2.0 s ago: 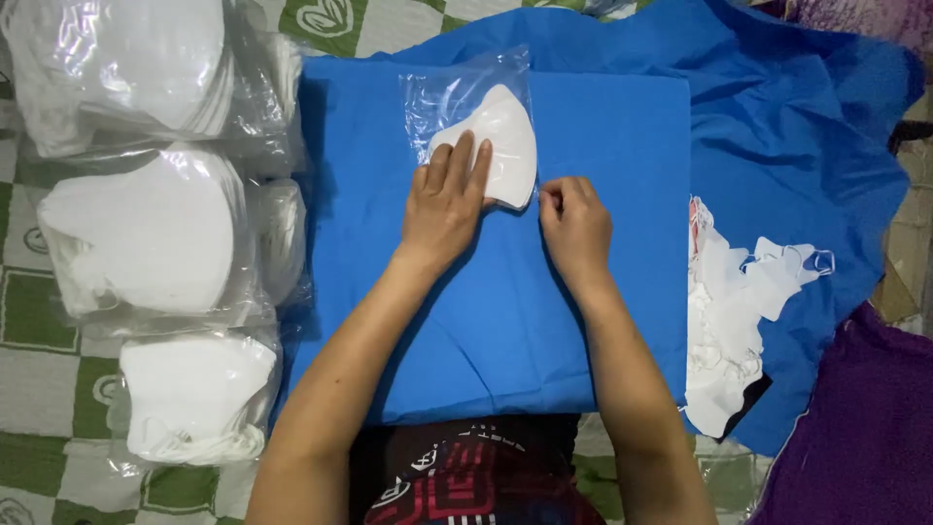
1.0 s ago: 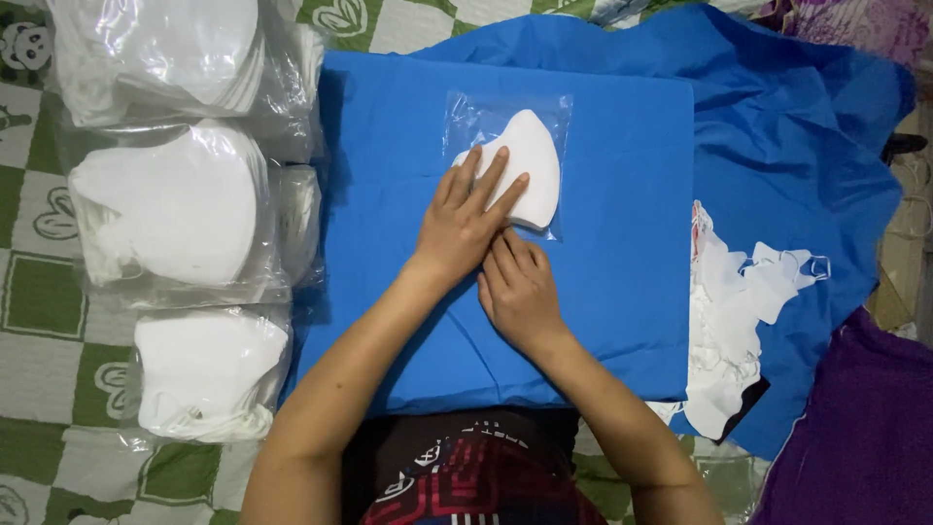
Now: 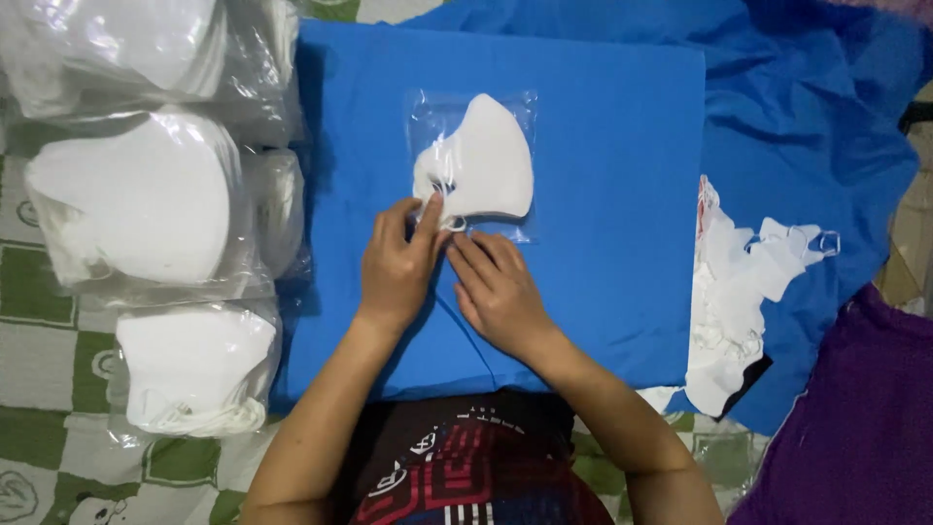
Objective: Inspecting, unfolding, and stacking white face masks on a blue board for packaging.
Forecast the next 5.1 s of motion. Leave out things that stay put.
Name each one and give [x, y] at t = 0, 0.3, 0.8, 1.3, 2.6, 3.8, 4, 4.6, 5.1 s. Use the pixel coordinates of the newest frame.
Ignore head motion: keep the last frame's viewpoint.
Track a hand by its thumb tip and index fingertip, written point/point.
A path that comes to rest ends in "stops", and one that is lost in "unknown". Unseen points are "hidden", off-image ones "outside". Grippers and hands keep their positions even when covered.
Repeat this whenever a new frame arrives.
left hand: [448, 226]/[441, 197] [454, 230]/[433, 192] [436, 200]/[437, 212] [421, 214]/[423, 201] [429, 208]/[422, 171] [434, 213]/[454, 169] [469, 231]/[472, 183] [470, 229]/[487, 195] [470, 229]/[488, 196]
right hand: [454, 277]/[445, 245] [452, 282]/[447, 252] [453, 282]/[446, 252] [460, 276]/[447, 249] [485, 201]/[473, 173] [489, 218]/[490, 180] [526, 236]/[541, 209] [530, 236]/[532, 232] [530, 234]/[531, 237]

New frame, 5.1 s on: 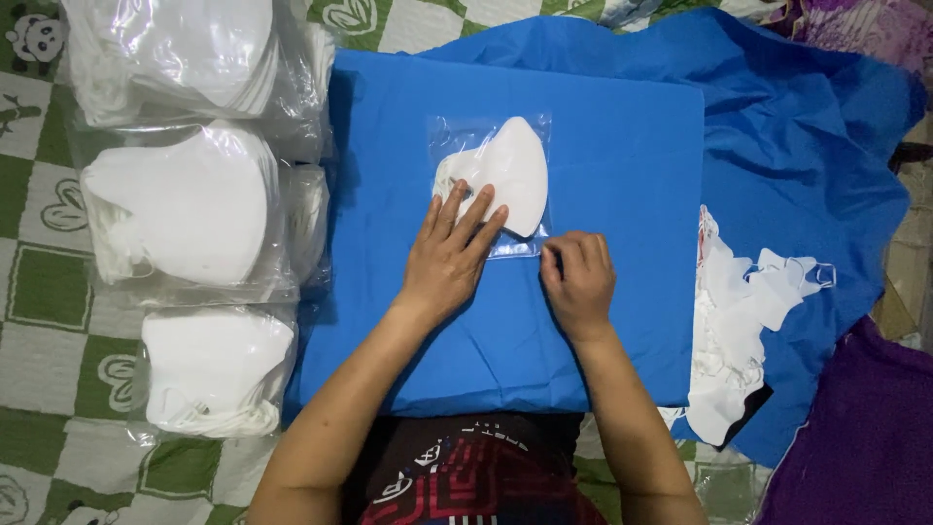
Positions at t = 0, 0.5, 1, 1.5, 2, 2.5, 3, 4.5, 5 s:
left hand: [491, 238]/[510, 208] [492, 243]/[509, 210] [506, 252]/[507, 208] [509, 271]/[515, 241] [491, 256]/[484, 258] [477, 274]/[488, 270] [460, 261]/[458, 266] [445, 268]/[438, 268] [440, 222]/[429, 225]
right hand: [548, 245]/[548, 248] [527, 269]/[536, 247] [532, 267]/[526, 268] [526, 263]/[523, 262] [519, 267]/[519, 265] [520, 270]/[520, 267] [522, 271]/[521, 268] [548, 258]/[540, 248] [547, 218]/[547, 225]

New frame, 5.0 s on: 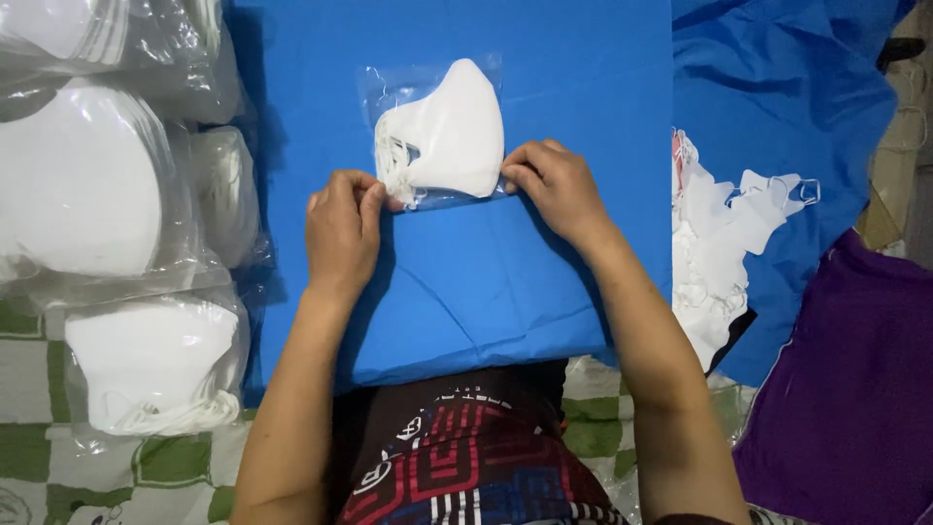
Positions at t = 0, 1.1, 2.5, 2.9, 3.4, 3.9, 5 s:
clear bag of white masks: [440, 137] [447, 145] [63, 186] outside [30, 167] [58, 149] [95, 192]
left hand: [384, 185]/[374, 190] [355, 164]/[356, 164] outside outside outside [26, 263]/outside [446, 223]/[447, 194]
right hand: [504, 167]/[505, 175] [510, 186]/[508, 180] [473, 286]/[464, 268] [475, 281]/[467, 267] [471, 284]/[462, 274] [468, 286]/[459, 278] [687, 275]/[713, 283]

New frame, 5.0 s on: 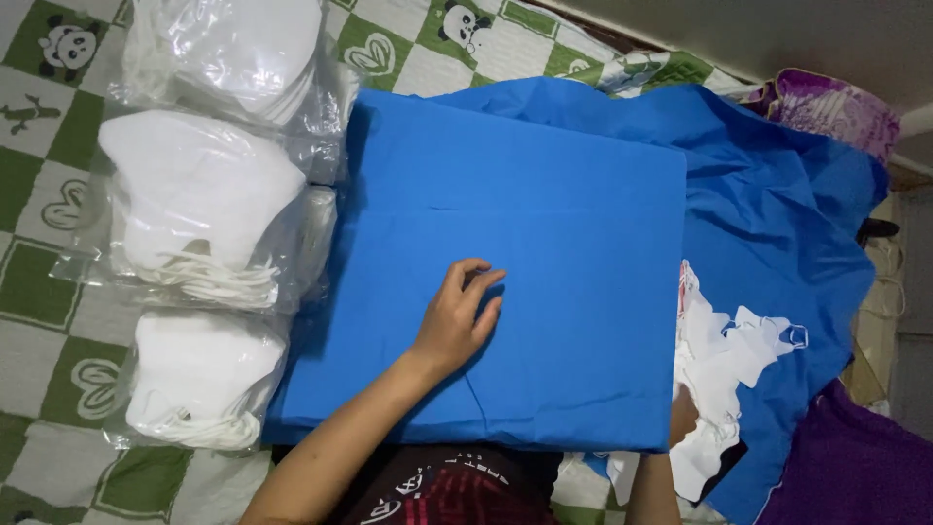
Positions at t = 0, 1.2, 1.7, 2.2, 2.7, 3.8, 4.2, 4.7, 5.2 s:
bunch of loose white masks: [709, 382] [709, 382] [712, 388] [711, 390] [823, 362] [622, 235] [630, 231] stops
white face mask: hidden hidden hidden hidden hidden [669, 272] [659, 275] [651, 268] [693, 302]
left hand: [497, 297]/[503, 274] [490, 297]/[501, 275] [493, 292]/[504, 275] [494, 295]/[505, 276] [492, 303]/[502, 278] [494, 306]/[507, 289] [532, 304]/[515, 243] [571, 356]/[584, 311] [554, 327]/[567, 306]
right hand: [692, 385]/[716, 399] [643, 388]/[692, 390] [633, 371]/[676, 368] [681, 408]/[706, 391] [815, 360]/[860, 350] [609, 288]/[653, 231] [704, 296]/[734, 297] [695, 269]/[703, 263] [745, 313]/[748, 308]

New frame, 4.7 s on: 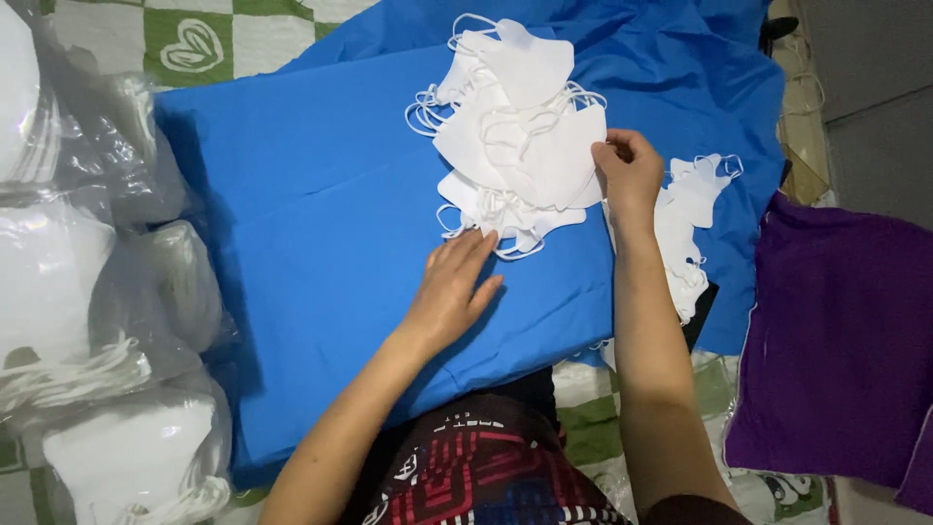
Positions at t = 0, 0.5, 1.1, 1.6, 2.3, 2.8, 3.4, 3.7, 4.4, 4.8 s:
white face mask: [558, 160] [581, 186] [409, 300] [360, 247] [368, 249] stops
left hand: [500, 282]/[496, 233] [447, 267]/[447, 241] [389, 326]/[368, 262] [303, 261]/[294, 243] [308, 247]/[294, 230] [309, 249]/[302, 235] [312, 250]/[304, 237] stops
right hand: [598, 145]/[605, 136] [634, 176]/[634, 171] [468, 262]/[471, 249] [407, 212]/[396, 209] [587, 163]/[616, 141] [575, 165]/[598, 142] [580, 160]/[602, 144] [597, 155]/[604, 144] [552, 168]/[603, 132] [551, 167]/[595, 121]

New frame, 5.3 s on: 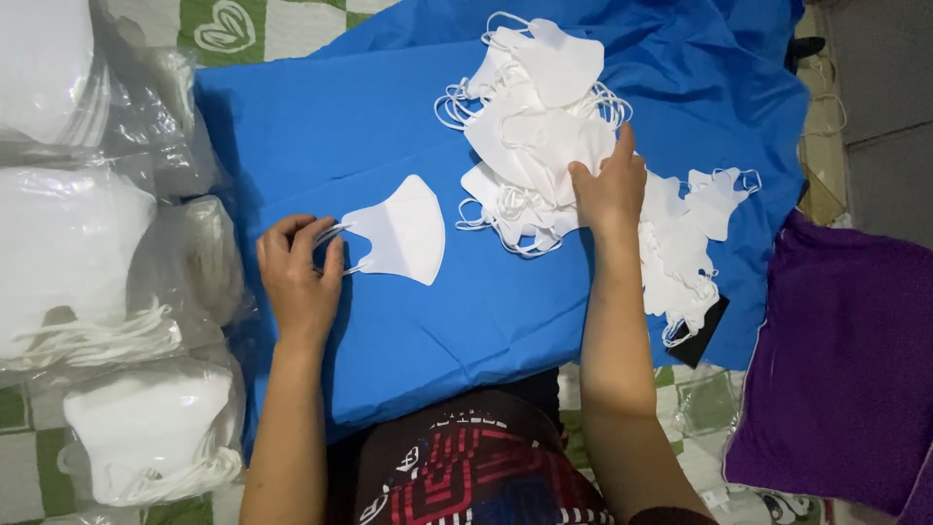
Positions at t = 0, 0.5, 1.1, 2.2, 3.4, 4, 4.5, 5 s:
white face mask: [571, 155] [611, 163] [425, 243] [395, 231] [395, 231] [395, 231] hidden hidden
white face mask: hidden hidden [576, 158] [576, 158] [550, 230] [412, 246] [394, 230] [409, 238]
left hand: [339, 237]/[333, 224] [336, 239]/[321, 216] [346, 246]/[340, 226] [333, 233]/[322, 214] [482, 286]/[420, 175] [325, 259]/[315, 233] [320, 246]/[316, 219] [346, 247]/[330, 225]
right hand: [575, 166]/[627, 130] [619, 175]/[686, 133] [465, 236]/[462, 208] [613, 195]/[642, 185] [609, 221]/[624, 208] [452, 245]/[446, 215] [430, 227]/[425, 199] [623, 204]/[628, 188]

